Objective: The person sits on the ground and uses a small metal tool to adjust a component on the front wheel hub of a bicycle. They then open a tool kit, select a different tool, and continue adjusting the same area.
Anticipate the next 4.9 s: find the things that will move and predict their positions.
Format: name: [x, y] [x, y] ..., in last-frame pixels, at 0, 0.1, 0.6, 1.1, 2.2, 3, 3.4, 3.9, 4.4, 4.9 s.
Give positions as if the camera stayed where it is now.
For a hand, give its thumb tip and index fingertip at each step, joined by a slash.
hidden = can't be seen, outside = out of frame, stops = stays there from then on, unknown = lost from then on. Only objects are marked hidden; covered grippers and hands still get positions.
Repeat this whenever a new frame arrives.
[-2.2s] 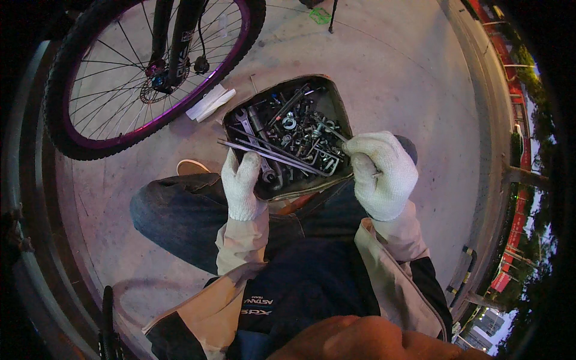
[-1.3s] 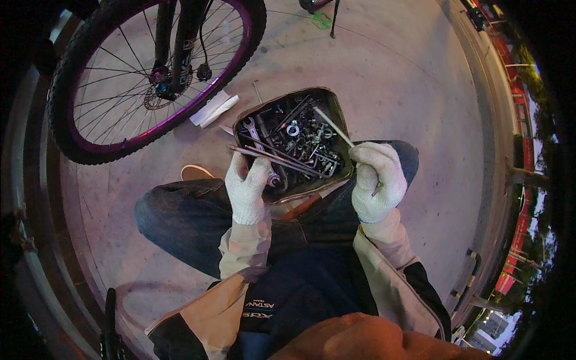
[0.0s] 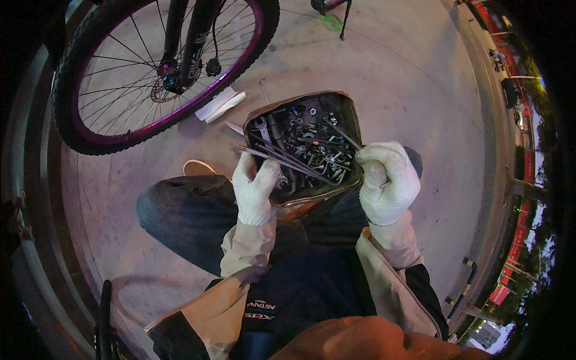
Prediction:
bunch of long metal rods: [288, 162] [288, 161] [287, 161] [287, 161] [294, 158] [297, 155] stops
short thin hex key: [342, 133] [340, 133] [333, 135] [334, 133] [319, 120] [338, 114] [332, 116] [324, 116] [319, 121] [313, 118]
left hand: [273, 160]/[268, 141] [273, 160]/[269, 141] [272, 159]/[268, 140] [273, 160]/[269, 143] [283, 154]/[274, 146] [282, 151]/[278, 148] [286, 155]/[279, 148] [287, 154]/[278, 142] [286, 151]/[277, 141] [287, 153]/[281, 144]
right hand: [356, 158]/[361, 152] [354, 159]/[360, 153] [348, 165]/[353, 157] [350, 158]/[356, 150] [350, 132]/[338, 125] [355, 134]/[354, 123] [345, 139]/[345, 128] [347, 136]/[343, 125] [338, 140]/[337, 131] [332, 129]/[330, 118]

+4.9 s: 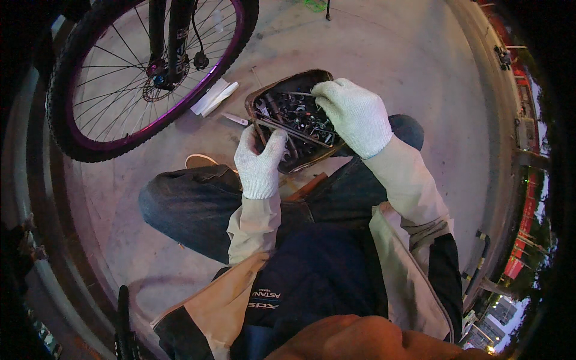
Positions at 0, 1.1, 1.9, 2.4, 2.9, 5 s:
metal tin of tools and bolts: [293, 121] [298, 130] [302, 133] [303, 133] [304, 134] [316, 135]
bunch of long metal rods: [292, 132] [296, 139] [299, 141] [299, 142] [300, 144] [307, 142]
short thin hex key: [301, 94] [290, 98] [302, 104] [307, 104] [304, 103] [303, 121]
left hand: [279, 132]/[273, 125] [283, 136]/[276, 127] [289, 137]/[280, 128] [287, 139]/[279, 129] [284, 138]/[282, 134] [290, 133]/[289, 128]
right hand: [322, 102]/[318, 91] [310, 100]/[308, 91] [322, 110]/[321, 99] [331, 110]/[329, 100] [325, 115]/[322, 107] [303, 104]/[296, 102]

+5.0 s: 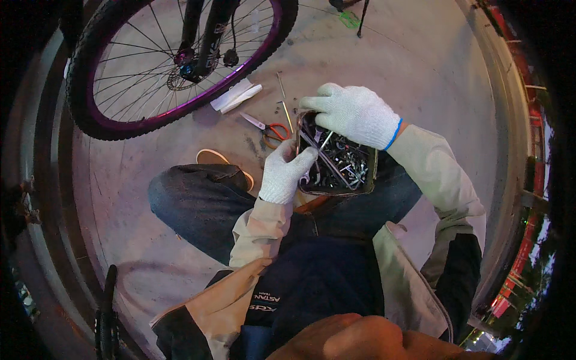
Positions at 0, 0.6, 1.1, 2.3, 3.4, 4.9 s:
metal tin of tools and bolts: [336, 155] [294, 123] [97, 201] [186, 219] hidden hidden
bunch of long metal rods: [326, 160] [285, 136] [108, 202] [191, 213] hidden hidden
short thin hex key: [327, 139] [422, 100] [373, 81] [322, 83] hidden [318, 78]
left hand: [311, 149]/[310, 143] [257, 132]/[265, 125] [104, 220]/[109, 200] [174, 215]/[175, 214] [234, 88]/[231, 84] [293, 110]/[290, 100]
right hand: [329, 123]/[323, 119] [378, 88]/[375, 71] [350, 85]/[347, 85] [308, 96]/[307, 95] [300, 65]/[295, 73] [309, 106]/[304, 96]

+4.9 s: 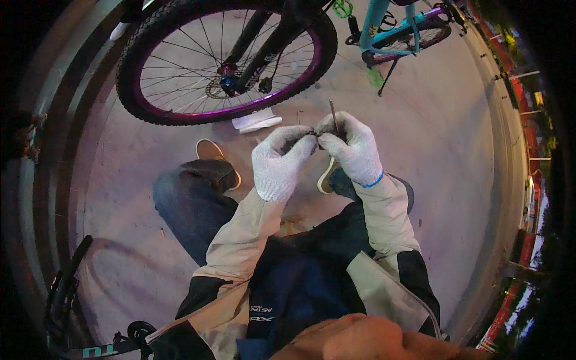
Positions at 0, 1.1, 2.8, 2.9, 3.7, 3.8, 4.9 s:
short thin hex key: [334, 118] [328, 144] [307, 144] [309, 140] [294, 80] [291, 82] [298, 83]
left hand: [308, 139]/[307, 130] [310, 147]/[312, 143] [257, 121]/[260, 124] [257, 117]/[259, 120] [267, 91]/[266, 91] [269, 91]/[268, 90] [276, 89]/[276, 90]
right hand: [321, 139]/[319, 130] [326, 147]/[322, 135] [305, 149]/[310, 147] [305, 144]/[309, 143] [279, 86]/[281, 86] [279, 86]/[280, 86] [286, 90]/[286, 91]

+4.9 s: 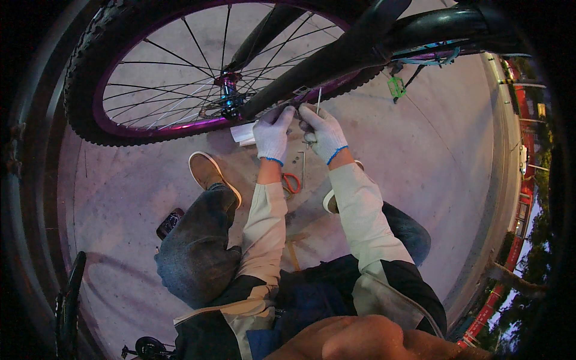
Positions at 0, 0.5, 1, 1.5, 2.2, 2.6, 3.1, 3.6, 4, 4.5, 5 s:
short thin hex key: [319, 100] [319, 101] [313, 101] [310, 105] [307, 106] [306, 105] [308, 103] [308, 102] [314, 103] [307, 102] [336, 122]
left hand: [290, 107]/[289, 106] [292, 112]/[288, 107] [291, 115]/[288, 109] [288, 116]/[286, 110] [287, 115]/[285, 109] [287, 114]/[284, 108] [283, 111]/[282, 108] [282, 116]/[280, 109] [284, 116]/[282, 109] [281, 114]/[279, 108] [281, 111]/[278, 108]
right hand: [303, 109]/[301, 108] [303, 114]/[300, 110] [303, 118]/[301, 109] [299, 118]/[297, 109] [296, 119]/[295, 107] [297, 120]/[293, 109] [295, 117]/[293, 109] [297, 115]/[295, 109] [298, 114]/[297, 113] [300, 111]/[296, 110] [339, 118]/[333, 105]

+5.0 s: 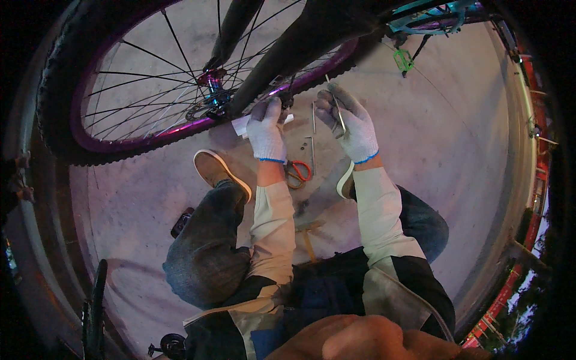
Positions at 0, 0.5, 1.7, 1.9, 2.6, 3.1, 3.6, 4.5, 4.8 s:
short thin hex key: [336, 105] [328, 136] [329, 164] [329, 164] hidden hidden hidden hidden hidden
long L-shaped hex key: [312, 155] [312, 155] [329, 99] [322, 100] [305, 97] [290, 92] [285, 89] stops
black brake caliper: [284, 99] [283, 99] [282, 98] [280, 98] [273, 96] [259, 95] [254, 94] stops
left hand: [276, 100]/[273, 96] [276, 100]/[269, 95] [274, 100]/[270, 98] [272, 99]/[268, 98] [267, 99]/[263, 96] [255, 104]/[252, 101] [253, 105]/[248, 98] stops
right hand: [339, 99]/[331, 86] [324, 135]/[328, 133] [348, 100]/[342, 96] [340, 98]/[334, 95] [320, 91]/[313, 91] [304, 86]/[297, 87] [298, 84]/[290, 86] stops

